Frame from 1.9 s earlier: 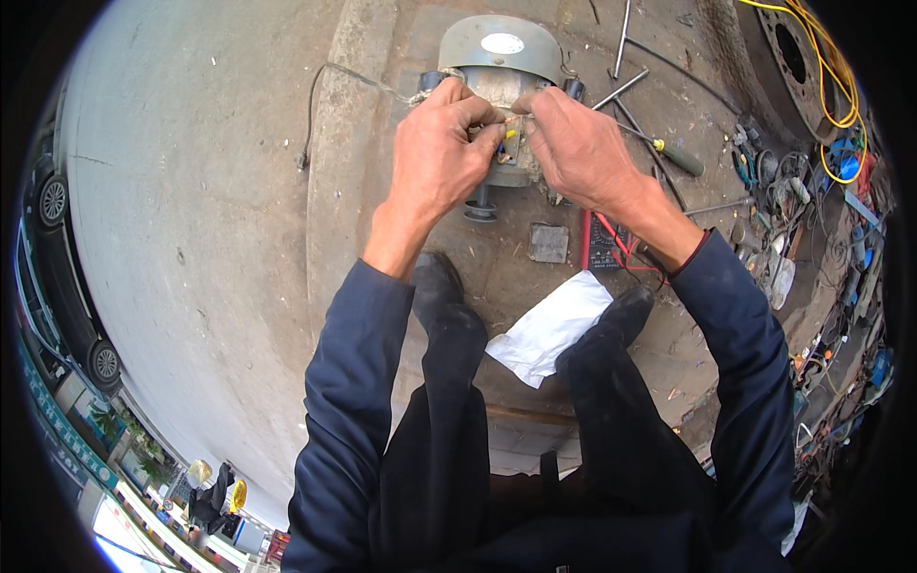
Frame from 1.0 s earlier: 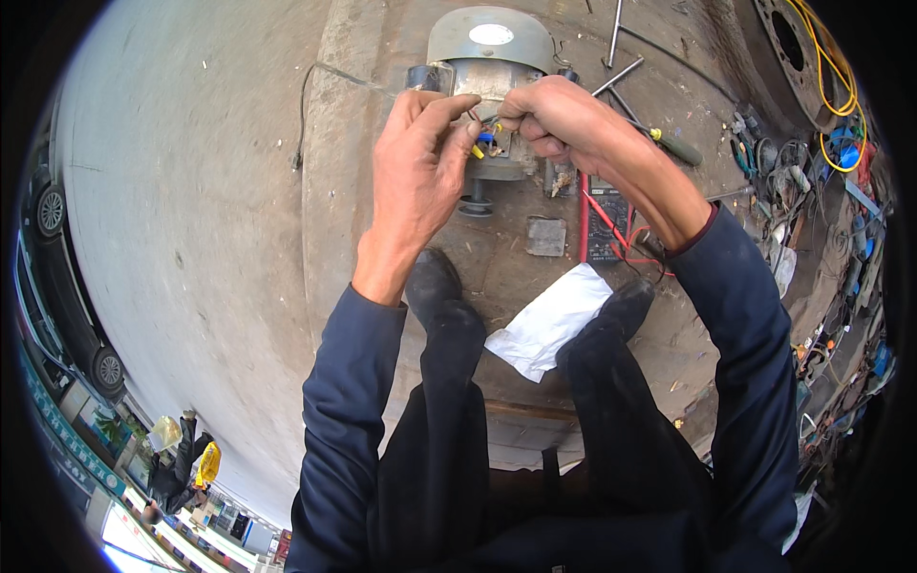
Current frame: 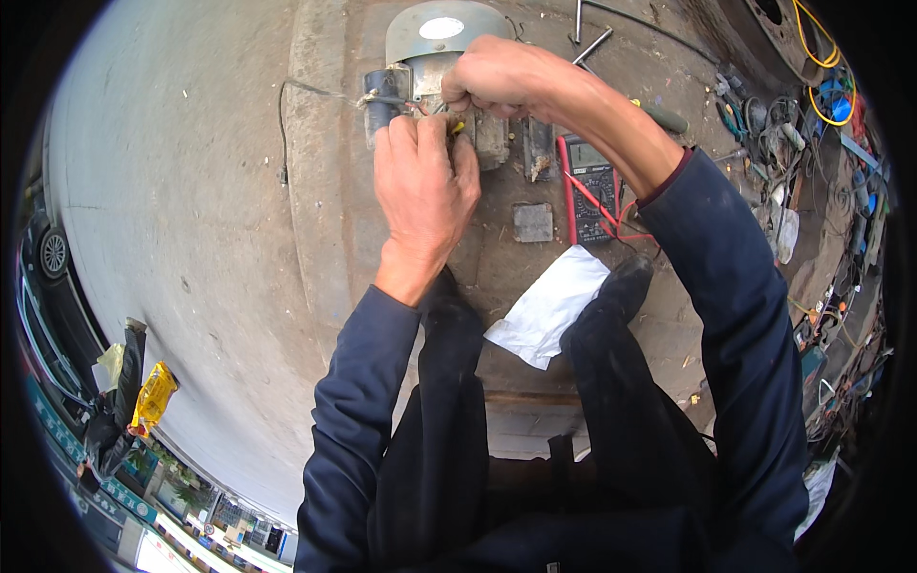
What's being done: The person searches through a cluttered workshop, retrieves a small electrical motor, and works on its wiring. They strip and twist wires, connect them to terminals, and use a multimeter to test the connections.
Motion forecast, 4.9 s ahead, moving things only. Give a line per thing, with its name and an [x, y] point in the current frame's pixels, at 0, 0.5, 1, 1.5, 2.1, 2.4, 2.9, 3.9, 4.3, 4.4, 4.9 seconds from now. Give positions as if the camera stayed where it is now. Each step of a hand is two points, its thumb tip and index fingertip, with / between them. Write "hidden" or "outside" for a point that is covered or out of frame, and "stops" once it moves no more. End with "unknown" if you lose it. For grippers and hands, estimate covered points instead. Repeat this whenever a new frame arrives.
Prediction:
left hand: [451, 142]/[450, 122] [431, 161]/[425, 156] [431, 164]/[425, 162] [431, 162]/[431, 155] [429, 158]/[428, 155] [437, 150]/[426, 147] [442, 141]/[408, 119] [437, 130]/[433, 104] [428, 145]/[427, 116] [426, 148]/[426, 117] [422, 150]/[417, 119]
right hand: [457, 100]/[477, 101] [454, 103]/[482, 97] [457, 102]/[478, 104] [457, 103]/[476, 106] [455, 104]/[476, 107] [461, 103]/[484, 95] [462, 104]/[482, 97] [456, 104]/[468, 112] [457, 109]/[477, 108] [454, 109]/[473, 110] [447, 105]/[460, 109]

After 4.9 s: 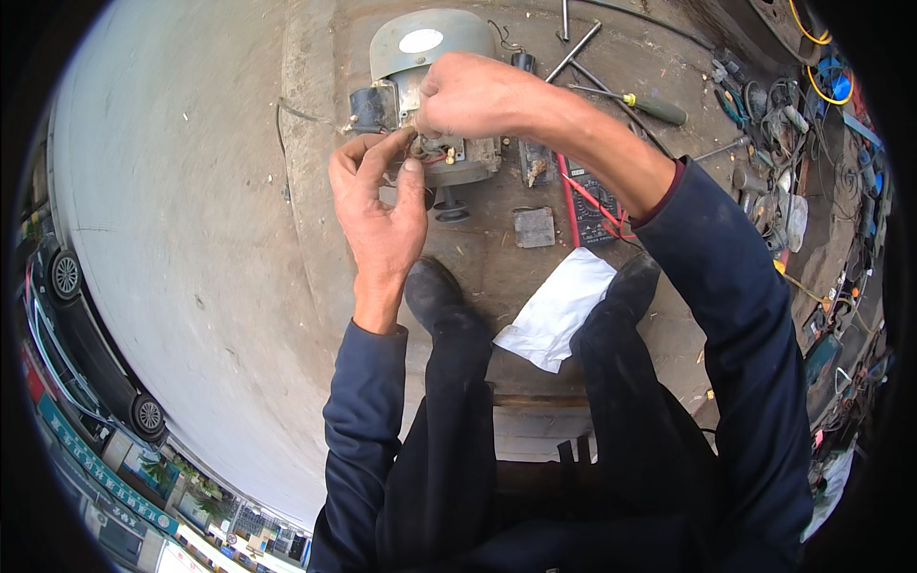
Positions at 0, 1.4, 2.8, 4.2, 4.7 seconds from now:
left hand: [413, 165]/[405, 134] [437, 139]/[429, 127] stops
right hand: [434, 118]/[448, 119] [454, 127]/[446, 110] [454, 113]/[458, 112] [462, 115]/[455, 113] [425, 112]/[455, 112]

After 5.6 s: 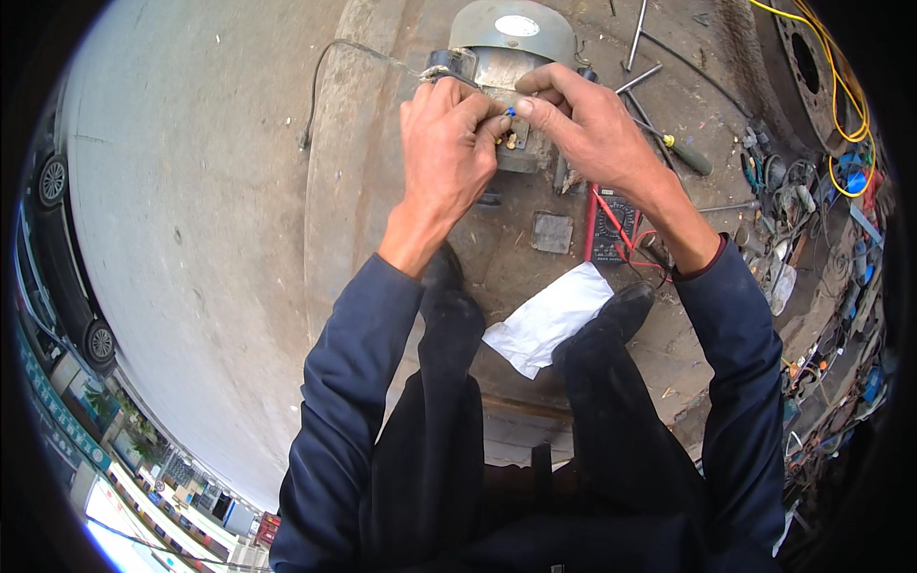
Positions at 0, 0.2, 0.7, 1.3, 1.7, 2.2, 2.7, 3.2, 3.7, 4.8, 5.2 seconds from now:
grey electric motor: [509, 79] [509, 79] [509, 79] [509, 79] [509, 79] [509, 79] [509, 79] [509, 79] [509, 87] [519, 153] [519, 153]
red and black multimeter: [613, 223] [613, 223] [613, 223] [613, 223] [613, 223] [621, 200] [656, 253] [656, 336] stops
grey power cord with plug: [338, 42] [338, 42] [338, 42] [338, 42] [338, 42] [338, 42] [338, 42] [338, 42] [338, 42] [338, 42] outside
blue wire nut: [512, 112] [512, 111] [506, 109] [495, 110] [483, 111] [467, 112] [488, 121] stops
small black wired capacitor: hidden hidden hidden hidden [461, 176] [461, 176] [461, 176] [454, 174] [435, 168] [489, 64] [492, 66]
left hand: [499, 121]/[497, 113] [499, 121]/[497, 114] [498, 121]/[494, 113] [495, 122]/[492, 116] [470, 125]/[466, 119] [480, 125]/[477, 109] [380, 147]/[383, 143] [454, 173]/[435, 149] [443, 163]/[430, 143] [445, 91]/[470, 70] [456, 91]/[486, 69]
right hand: [527, 102]/[532, 105] [524, 102]/[537, 104] [518, 103]/[531, 106] [513, 107]/[519, 98] [488, 102]/[502, 115] [603, 212]/[644, 185] [640, 280]/[691, 229] [657, 350]/[680, 325] [521, 28]/[544, 13] [465, 10]/[478, 24] outside

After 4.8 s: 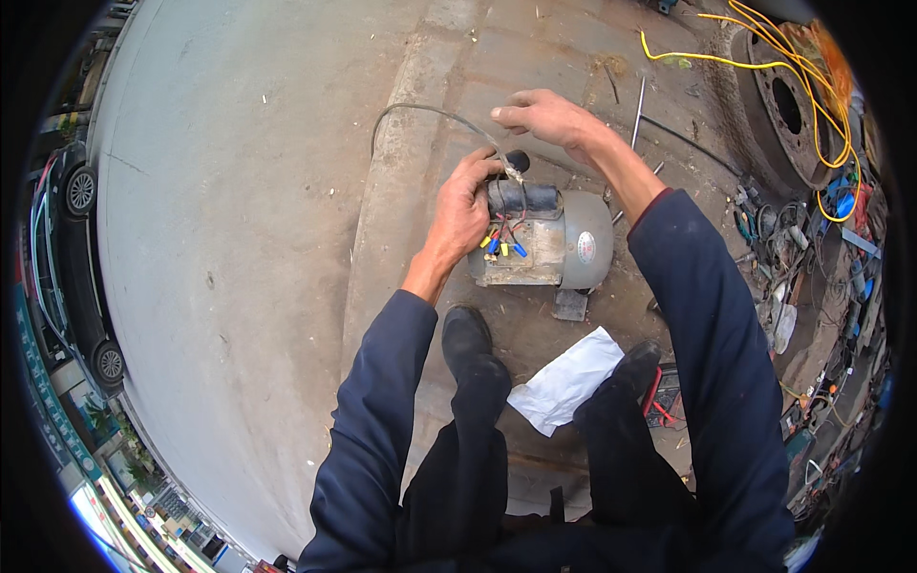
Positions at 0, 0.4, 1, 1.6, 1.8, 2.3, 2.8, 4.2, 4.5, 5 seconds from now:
yellow power strip: [748, 364] [748, 364] [748, 364] [748, 364] [748, 364] [748, 364] [748, 365] [747, 342] stops
grey power cord with plug: [408, 106] [579, 93] [677, 290] [685, 354] [690, 368] [688, 395] [693, 396] [671, 407] [669, 399] [672, 399]
left hand: [481, 182]/[502, 165] [492, 185]/[515, 167] [644, 261]/[662, 242] [626, 339]/[641, 334] [615, 346]/[626, 343] [722, 363]/[708, 361] [730, 365]/[737, 351] [733, 346]/[738, 327] [723, 341]/[728, 321] [727, 345]/[730, 322]
right hand: [497, 112]/[507, 121] [571, 80]/[553, 90] [757, 278]/[754, 278] [758, 303]/[750, 299] [769, 329]/[763, 319] [758, 329]/[752, 322] [743, 382]/[738, 380] [747, 367]/[745, 368] [743, 359]/[742, 361] [747, 358]/[745, 359]

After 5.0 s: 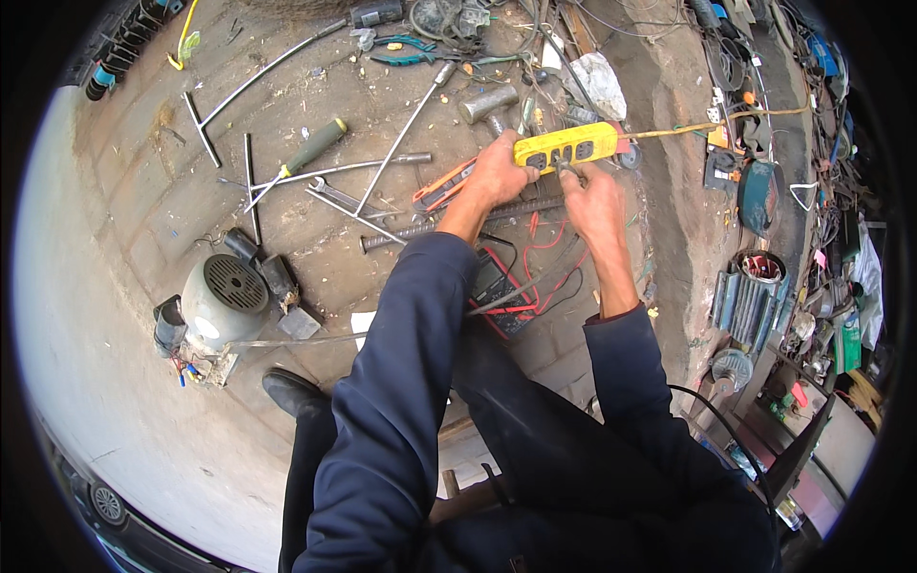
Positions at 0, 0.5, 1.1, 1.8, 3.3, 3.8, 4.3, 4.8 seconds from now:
grey power cord with plug: [496, 304] [499, 299] [382, 321] [355, 298] [356, 298] [362, 299] [369, 325] [379, 300]
right hand: [568, 171]/[574, 169] [569, 167]/[577, 168] [571, 163]/[581, 163] [576, 150]/[584, 150] [578, 150]/[586, 151] [583, 153]/[592, 155] [573, 162]/[580, 165] [581, 155]/[591, 155]

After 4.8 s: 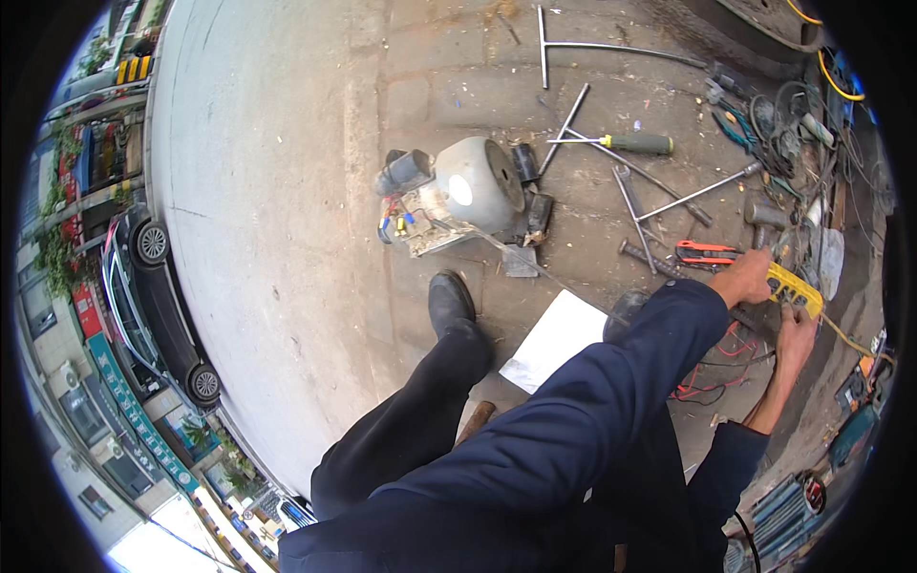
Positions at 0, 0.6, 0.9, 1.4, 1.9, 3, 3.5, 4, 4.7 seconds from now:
grey power cord with plug: [573, 291] [567, 298] [573, 301] [568, 279] [574, 272] [573, 269] [569, 297] [564, 279] [574, 263]

